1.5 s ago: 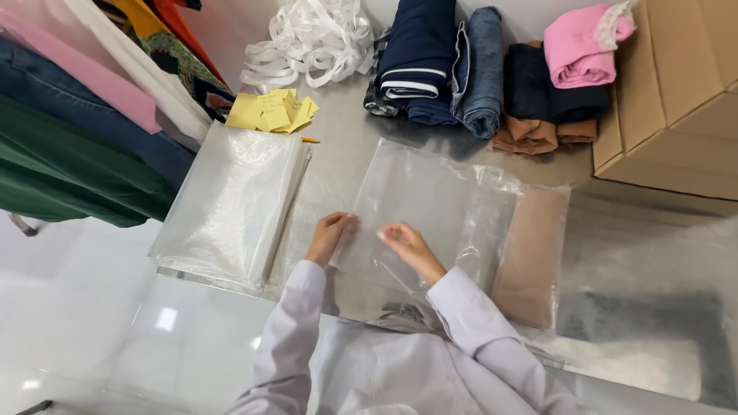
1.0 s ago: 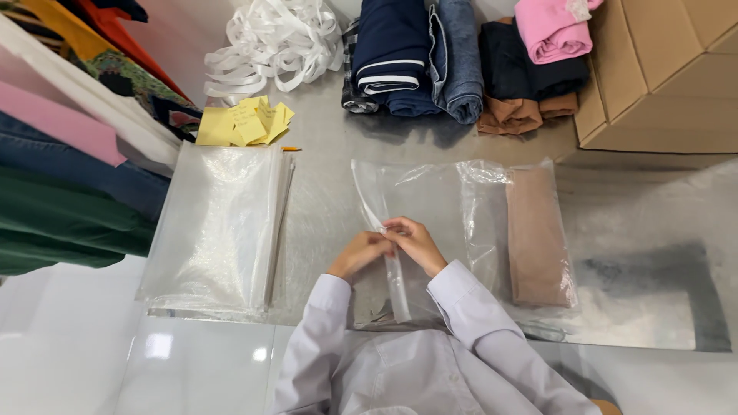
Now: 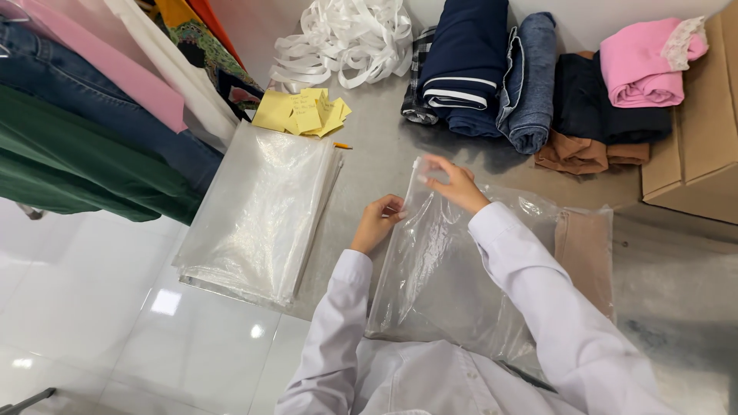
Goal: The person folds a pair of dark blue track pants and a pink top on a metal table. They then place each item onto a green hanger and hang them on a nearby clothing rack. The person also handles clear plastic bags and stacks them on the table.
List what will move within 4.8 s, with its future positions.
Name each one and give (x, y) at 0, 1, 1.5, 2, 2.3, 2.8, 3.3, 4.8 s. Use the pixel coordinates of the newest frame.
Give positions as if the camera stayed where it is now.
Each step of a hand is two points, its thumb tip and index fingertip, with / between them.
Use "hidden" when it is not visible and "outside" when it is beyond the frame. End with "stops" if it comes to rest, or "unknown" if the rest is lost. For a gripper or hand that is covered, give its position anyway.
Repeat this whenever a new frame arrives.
clear plastic zip bag: (490, 267) (496, 260) (501, 247) (500, 243) (499, 241) (521, 240) (525, 246) (506, 236)
left hand: (405, 216)/(404, 207) (424, 162)/(420, 171) (435, 179)/(426, 188) (403, 217)/(394, 226) (405, 218)/(399, 225) (456, 207)/(452, 213) (466, 216)/(469, 225) (401, 189)/(398, 185)
right hand: (422, 179)/(423, 157) (427, 158)/(424, 168) (475, 129)/(470, 140) (542, 137)/(532, 149) (535, 133)/(525, 148) (470, 201)/(489, 186) (472, 211)/(484, 197) (481, 206)/(484, 185)

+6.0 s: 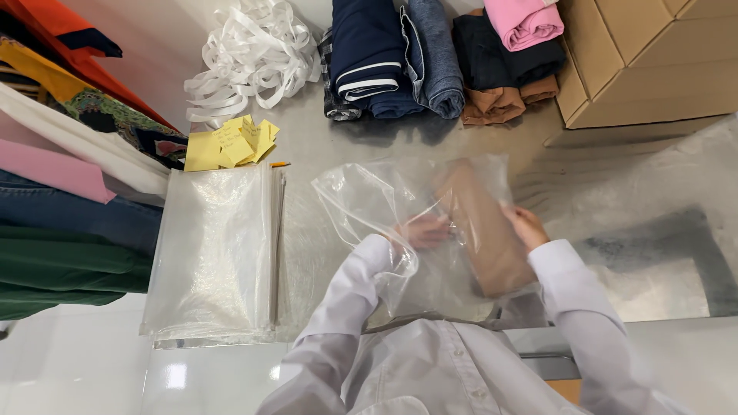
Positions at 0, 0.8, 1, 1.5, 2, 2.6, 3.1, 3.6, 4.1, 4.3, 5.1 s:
clear plastic zip bag: (424, 231) (400, 217) (381, 213) (396, 196) (439, 208) (447, 210) (467, 206) (474, 206) (482, 204) (482, 204) (490, 222)
rolled tan garment: (484, 228) (441, 219) (413, 215) (414, 209) (399, 204) (331, 204) (332, 170) (461, 87) (495, 24) (487, 39) (488, 36)
left hand: (440, 218)/(451, 222) (435, 214)/(443, 229) (385, 196)/(438, 199) (378, 181)/(433, 190) (402, 198)/(389, 199) (317, 180)/(332, 187) (315, 148)/(332, 157) (456, 75)/(447, 80) (487, 17)/(470, 20) (476, 43)/(465, 38) (440, 181)/(435, 167)
right hand: (497, 205)/(500, 206) (462, 205)/(462, 200) (425, 203)/(422, 204) (475, 166)/(473, 166) (548, 170)/(546, 171) (556, 186)/(550, 187) (556, 171)/(567, 149) (518, 176)/(528, 155) (528, 180)/(539, 157) (527, 182)/(538, 159) (538, 182)/(548, 162)

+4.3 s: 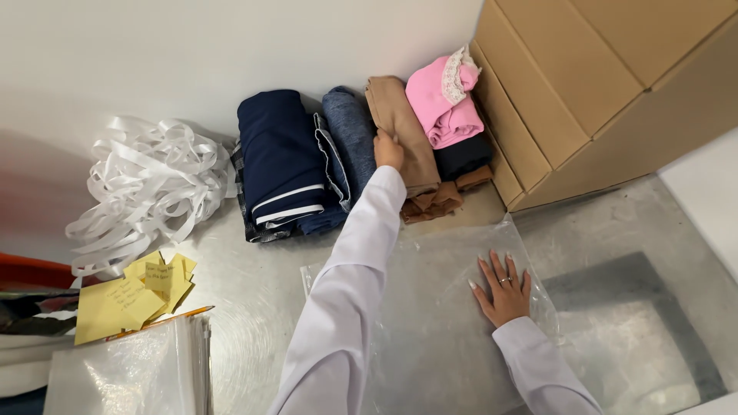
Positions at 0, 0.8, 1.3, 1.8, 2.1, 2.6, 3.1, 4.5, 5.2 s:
clear plastic zip bag: (429, 329) (442, 358) (445, 352) (425, 354) stops
left hand: (395, 135)/(384, 129) (383, 300)/(374, 285) (393, 326)/(381, 295) (373, 329)/(359, 306) (373, 330)/(360, 306) (375, 333)/(361, 309) (343, 299)/(325, 273) (317, 346)/(291, 327) (318, 347)/(290, 327)
right hand: (473, 286)/(479, 259) (485, 284)/(489, 262) (359, 318)/(349, 295) (465, 240)/(479, 215) (417, 261)/(416, 243) (487, 243)/(499, 221) (452, 248)/(463, 219) (455, 316)/(466, 289) (425, 346)/(424, 322)

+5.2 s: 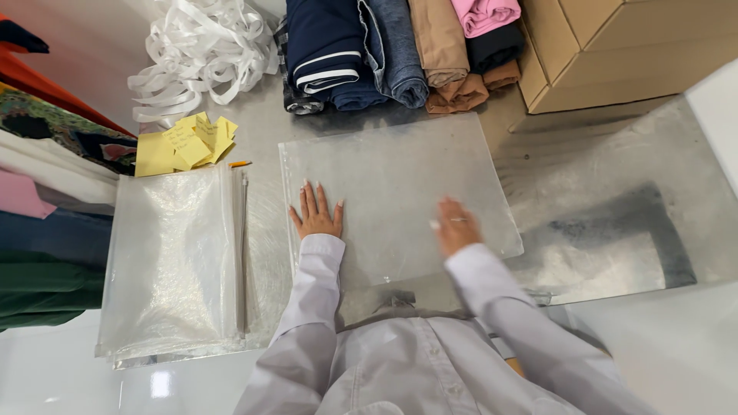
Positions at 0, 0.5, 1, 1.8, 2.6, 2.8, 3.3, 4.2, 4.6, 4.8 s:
clear plastic zip bag: (395, 202) (395, 202) (395, 202) (411, 200) (443, 205) (444, 206) (432, 201) (433, 208) stops
left hand: (342, 203)/(320, 186) (363, 201)/(348, 183) (407, 245)/(395, 217) (313, 207)/(295, 201) (337, 219)/(327, 200) (344, 222)/(337, 204) (339, 263)/(332, 264) (354, 260)/(349, 256) (346, 256)/(350, 260) (343, 253)/(349, 258)
right hand: (436, 223)/(438, 201) (538, 194)/(527, 181) (467, 202)/(469, 179) (478, 205)/(481, 183) (353, 162)/(343, 126) (339, 139)/(332, 117) (350, 199)/(343, 192) (340, 260)/(336, 249) (340, 261)/(349, 253) (340, 257)/(346, 248)

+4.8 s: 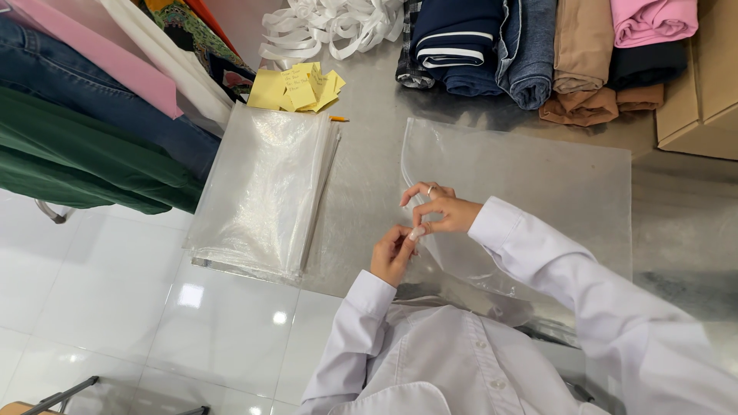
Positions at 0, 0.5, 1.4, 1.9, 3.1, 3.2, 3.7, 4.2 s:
clear plastic zip bag: (521, 216) (531, 221) (522, 228) (439, 218) (474, 219) (478, 223) stops
left hand: (416, 233)/(419, 240) (411, 249)/(413, 254) (428, 205)/(403, 175) (330, 178)/(326, 182) (465, 193)/(472, 185) (450, 201)/(455, 180) (455, 225)/(449, 198) (449, 226)/(444, 200)
right hand: (412, 236)/(418, 230) (464, 129)/(470, 125) (471, 122)/(473, 120) (443, 188)/(443, 176) (511, 205)/(514, 200) (518, 213)/(526, 213) (527, 221)/(534, 228) (504, 190)/(524, 168)

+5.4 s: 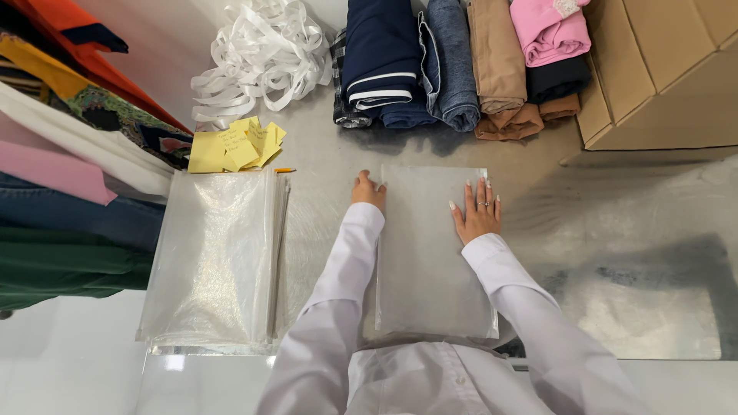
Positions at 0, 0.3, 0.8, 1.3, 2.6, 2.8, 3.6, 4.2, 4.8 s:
clear plastic zip bag: (436, 247) (433, 247) (414, 223) (414, 225) (399, 278) (328, 258) (265, 244) (245, 245) (256, 247)
left hand: (384, 185)/(368, 171) (388, 187)/(385, 181) (406, 212)/(392, 189) (390, 257)/(375, 234) (359, 278)/(354, 272) (271, 269)/(267, 260) (217, 233)/(215, 232) (235, 187)/(232, 167) (238, 194)/(231, 171)
right hand: (451, 206)/(467, 183) (454, 201)/(469, 180) (435, 219)/(444, 198) (440, 215)/(448, 196) (442, 253)/(444, 249) (385, 243)/(387, 238) (309, 233)/(317, 227) (246, 200)/(259, 174) (261, 198)/(274, 171)

